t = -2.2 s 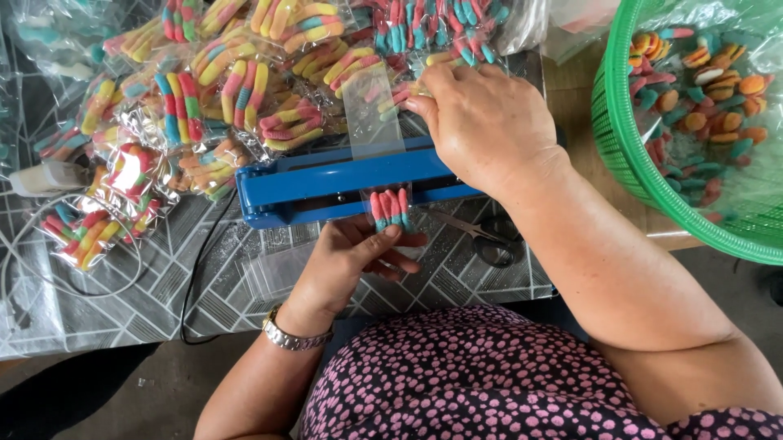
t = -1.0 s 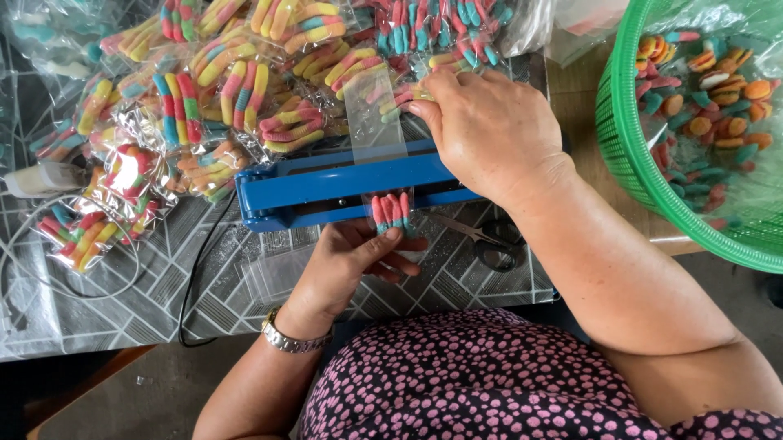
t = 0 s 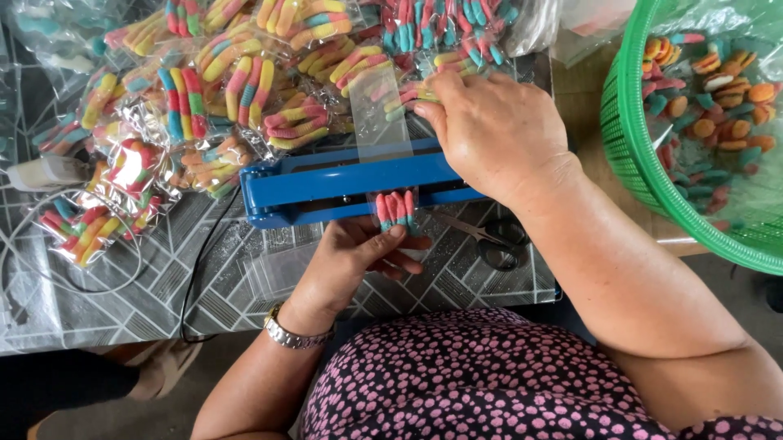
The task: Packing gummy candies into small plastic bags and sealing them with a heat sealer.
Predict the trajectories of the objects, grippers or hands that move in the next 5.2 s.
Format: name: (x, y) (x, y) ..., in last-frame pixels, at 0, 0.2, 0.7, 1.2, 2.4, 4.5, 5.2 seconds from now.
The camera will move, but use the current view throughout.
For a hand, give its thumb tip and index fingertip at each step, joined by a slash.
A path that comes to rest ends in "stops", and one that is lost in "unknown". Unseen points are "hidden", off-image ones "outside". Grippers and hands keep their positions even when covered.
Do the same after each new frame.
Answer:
blue heat sealer with black-handled lever: (401, 175) (402, 174) (408, 171) (417, 178) (412, 163) (409, 165) (403, 167)
long clear plastic bag with pink and blue gummies: (393, 199) (394, 198) (395, 200) (394, 203) (389, 196) (397, 216) (397, 219)
left hand: (402, 229)/(416, 239) (403, 230)/(415, 237) (402, 227)/(419, 233) (403, 228)/(419, 233) (396, 232)/(406, 231) (405, 243)/(411, 226) (404, 248)/(410, 232)
right hand: (424, 111)/(439, 82) (425, 111)/(440, 83) (426, 106)/(441, 71) (455, 78)/(474, 100) (388, 210)/(361, 188) (431, 71)/(452, 20) (432, 84)/(453, 78)

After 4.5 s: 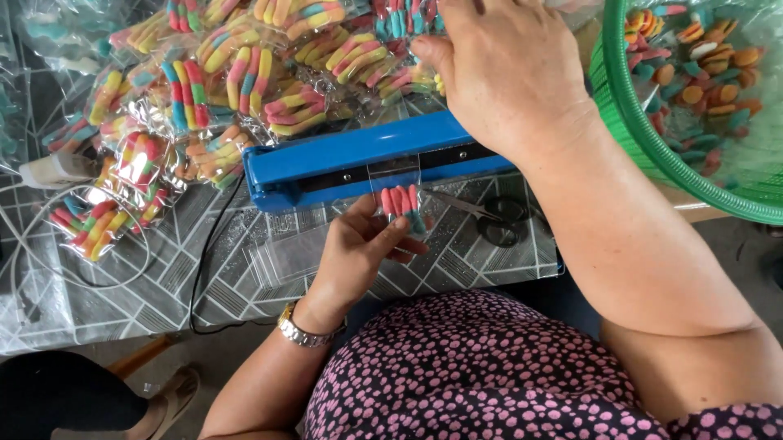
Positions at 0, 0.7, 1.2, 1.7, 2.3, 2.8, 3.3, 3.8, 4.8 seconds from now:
left hand: (406, 218)/(412, 204) (406, 222)/(411, 208) (402, 201)/(412, 180) (400, 201)/(410, 184) (399, 201)/(411, 182) (400, 203)/(411, 182) stops
right hand: (423, 46)/outside (426, 63)/(445, 58) (421, 71)/(436, 58) (423, 75)/(434, 75) (426, 75)/(436, 73) (428, 78)/(435, 47) (428, 57)/(446, 63) (452, 190)/(423, 164) (441, 187)/(412, 164)

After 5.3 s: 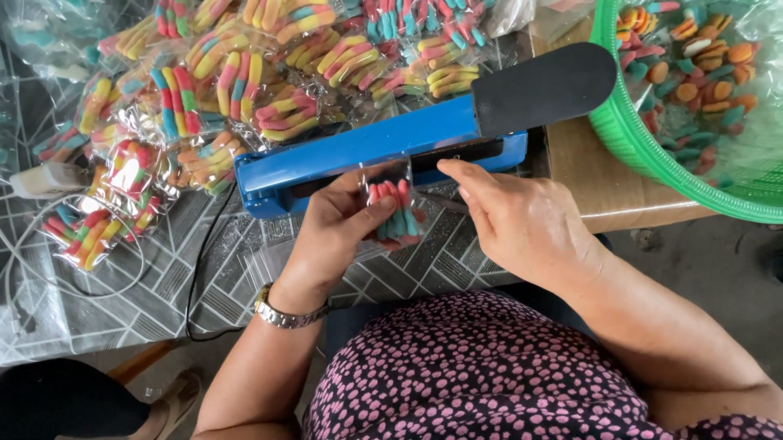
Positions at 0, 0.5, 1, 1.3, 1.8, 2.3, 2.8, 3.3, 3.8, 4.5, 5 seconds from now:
long clear plastic bag with pink and blue gummies: (390, 200) (410, 208) (419, 223) (428, 241) (424, 242) (418, 230) (425, 227) (421, 231) stops
left hand: (399, 198)/(400, 168) (422, 241)/(396, 167) (416, 248)/(421, 213) (434, 261)/(427, 241) (425, 215)/(433, 215) (415, 208)/(414, 203) (418, 210)/(423, 202) (416, 214)/(419, 207) stops
right hand: (467, 186)/(442, 168) (422, 201)/(417, 201) (447, 195)/(449, 183) (442, 215)/(450, 212) (683, 107)/(682, 106) (706, 58)/(667, 40) (698, 20)/(681, 15) (664, 43)/(652, 42) (662, 44)/(662, 49) (670, 86)/(665, 83) (655, 75)/(650, 80)

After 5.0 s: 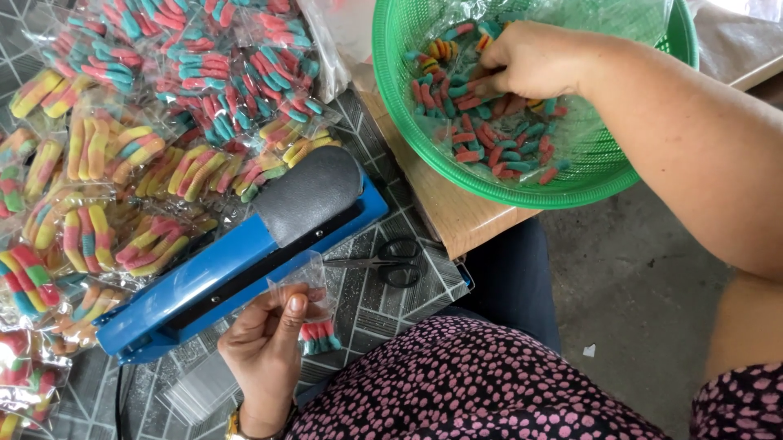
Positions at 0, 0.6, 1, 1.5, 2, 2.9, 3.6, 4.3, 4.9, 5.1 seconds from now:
long clear plastic bag with pink and blue gummies: (313, 312) (313, 312) (313, 312) (311, 320) (320, 327) (318, 328) (327, 319) (326, 315) (322, 323) (322, 324)
small bunch of pink and blue gummy worms: hidden hidden hidden (510, 79) (388, 313) (338, 328) (344, 289) (342, 276) (320, 306) (321, 306)
left hand: (301, 302)/(302, 291) (301, 302)/(305, 294) (300, 302)/(305, 293) (305, 305)/(307, 294) (310, 331)/(326, 307) (315, 336)/(327, 297) (324, 338)/(329, 303) (320, 339)/(321, 298) (323, 334)/(326, 288) (331, 327)/(334, 282)
right hand: (474, 93)/(476, 95) (498, 90)/(470, 88) (517, 101)/(477, 89) (526, 79)/(515, 60) (427, 295)/(402, 297) (363, 312)/(341, 315) (354, 265)/(336, 256) (361, 277)/(336, 242) (335, 305)/(308, 283) (334, 295)/(305, 280)

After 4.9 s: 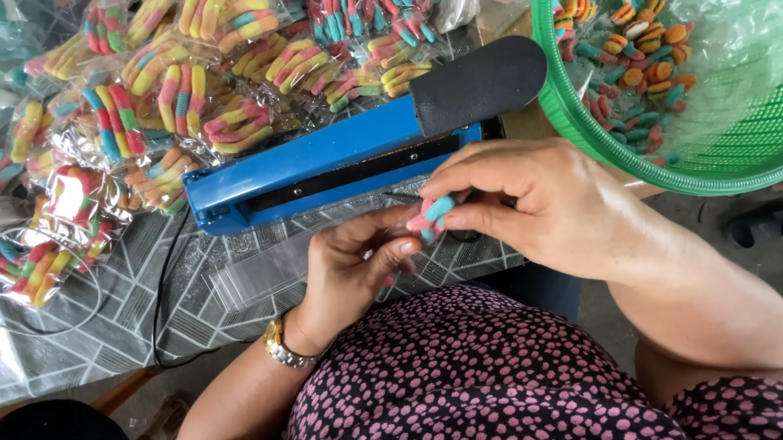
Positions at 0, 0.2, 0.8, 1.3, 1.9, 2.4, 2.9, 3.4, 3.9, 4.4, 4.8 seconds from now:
long clear plastic bag with pink and blue gummies: (410, 242) (409, 243) (410, 238) (408, 237) (406, 240) (403, 241) (401, 238) (408, 239) (404, 245) (388, 245) (394, 250)
small bunch of pink and blue gummy worms: (431, 218) (433, 218) (427, 212) (429, 221) (417, 229) (409, 229) (415, 218) (421, 223) (415, 232) (393, 234) (395, 244)
left hand: (414, 251)/(418, 211) (424, 246)/(428, 207) (425, 241)/(430, 200) (438, 249)/(427, 205) (436, 250)/(431, 197) (437, 249)/(433, 221) (434, 243)/(422, 218) (432, 246)/(415, 193) (429, 251)/(409, 181) (429, 249)/(404, 171) (415, 267)/(419, 230)
right hand: (447, 221)/(424, 192) (450, 210)/(423, 188) (431, 210)/(418, 193) (433, 216)/(424, 196) (430, 229)/(419, 221) (424, 230)/(428, 220) (427, 228)/(407, 196) (437, 225)/(417, 203) (432, 217)/(410, 203) (413, 225)/(416, 228) (423, 244)/(422, 231)

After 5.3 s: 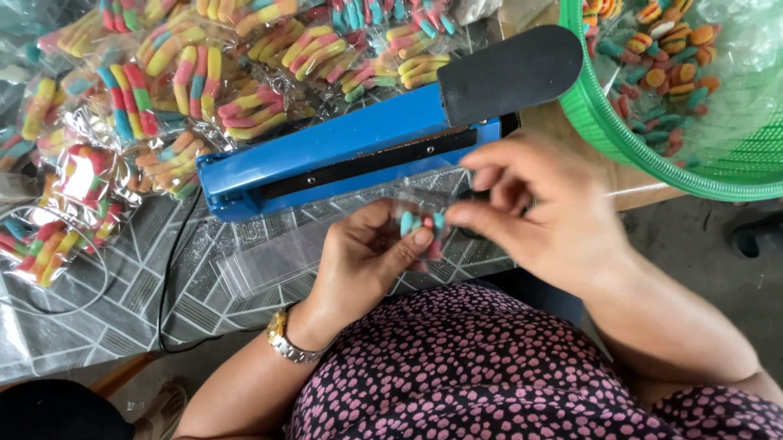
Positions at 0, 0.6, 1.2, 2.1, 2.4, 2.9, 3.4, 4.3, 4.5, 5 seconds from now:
blue heat sealer with black-handled lever: (369, 132) (369, 132) (369, 132) (369, 132) (366, 142) (368, 148) stops
long clear plastic bag with pink and blue gummies: (421, 226) (410, 254) (374, 207) (380, 204) (383, 203) (385, 205) (388, 214) stops
small bunch of pink and blue gummy worms: (422, 233) (414, 258) (370, 199) (378, 191) (381, 188) (382, 190) (384, 197) stops
left hand: (427, 238)/(432, 224) (380, 256)/(402, 240) (394, 204)/(391, 215) (390, 212)/(372, 231) (399, 203)/(406, 216) (396, 206)/(402, 215) (406, 231)/(405, 216) stops
right hand: (450, 219)/(459, 174) (435, 235)/(422, 228) (390, 255)/(355, 177) (320, 193)/(319, 205) (389, 69)/(404, 30) (395, 85)/(405, 43) (396, 82)/(405, 61) (399, 82)/(411, 71) (400, 83)/(410, 70) (402, 81)/(418, 79)

